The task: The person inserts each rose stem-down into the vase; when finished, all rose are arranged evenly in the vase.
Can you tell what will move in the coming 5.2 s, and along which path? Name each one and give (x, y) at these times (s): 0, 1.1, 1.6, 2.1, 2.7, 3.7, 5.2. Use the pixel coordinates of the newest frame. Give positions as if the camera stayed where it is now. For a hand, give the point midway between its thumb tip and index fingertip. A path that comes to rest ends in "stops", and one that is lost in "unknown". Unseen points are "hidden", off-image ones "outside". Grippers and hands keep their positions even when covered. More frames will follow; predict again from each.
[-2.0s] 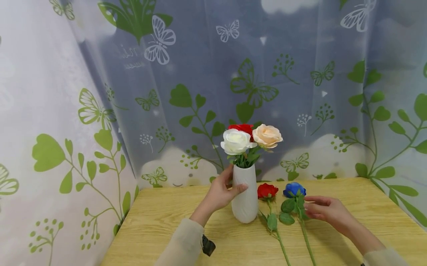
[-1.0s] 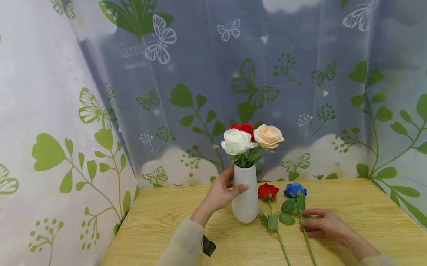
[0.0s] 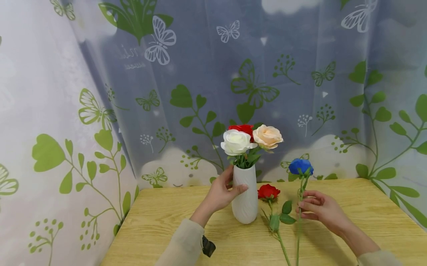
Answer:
blue rose: (301, 168) (360, 124) (369, 125) (335, 119) (297, 123) (276, 127) (266, 141)
right hand: (295, 195) (311, 147) (305, 139) (278, 145) (258, 152) (256, 148) (253, 157)

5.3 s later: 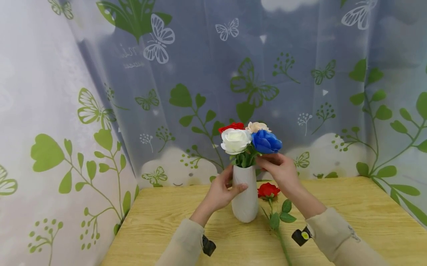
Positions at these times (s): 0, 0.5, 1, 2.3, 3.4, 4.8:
red rose: (268, 191) (268, 191) (268, 191) (265, 190) (262, 177) (352, 127)
right hand: (256, 157) (269, 177) (271, 205) (269, 221) (270, 208) (302, 163)

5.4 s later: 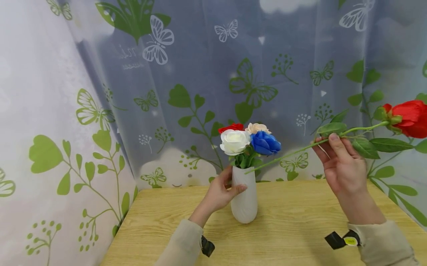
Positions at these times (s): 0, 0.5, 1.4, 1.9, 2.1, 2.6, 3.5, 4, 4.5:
red rose: (409, 120) (394, 120) (288, 126) (276, 108) (275, 108) (257, 120) (255, 115) (249, 122) hidden
right hand: (327, 143) (310, 144) (252, 153) (250, 148) (250, 148) (244, 155) (248, 147) (245, 149) unknown

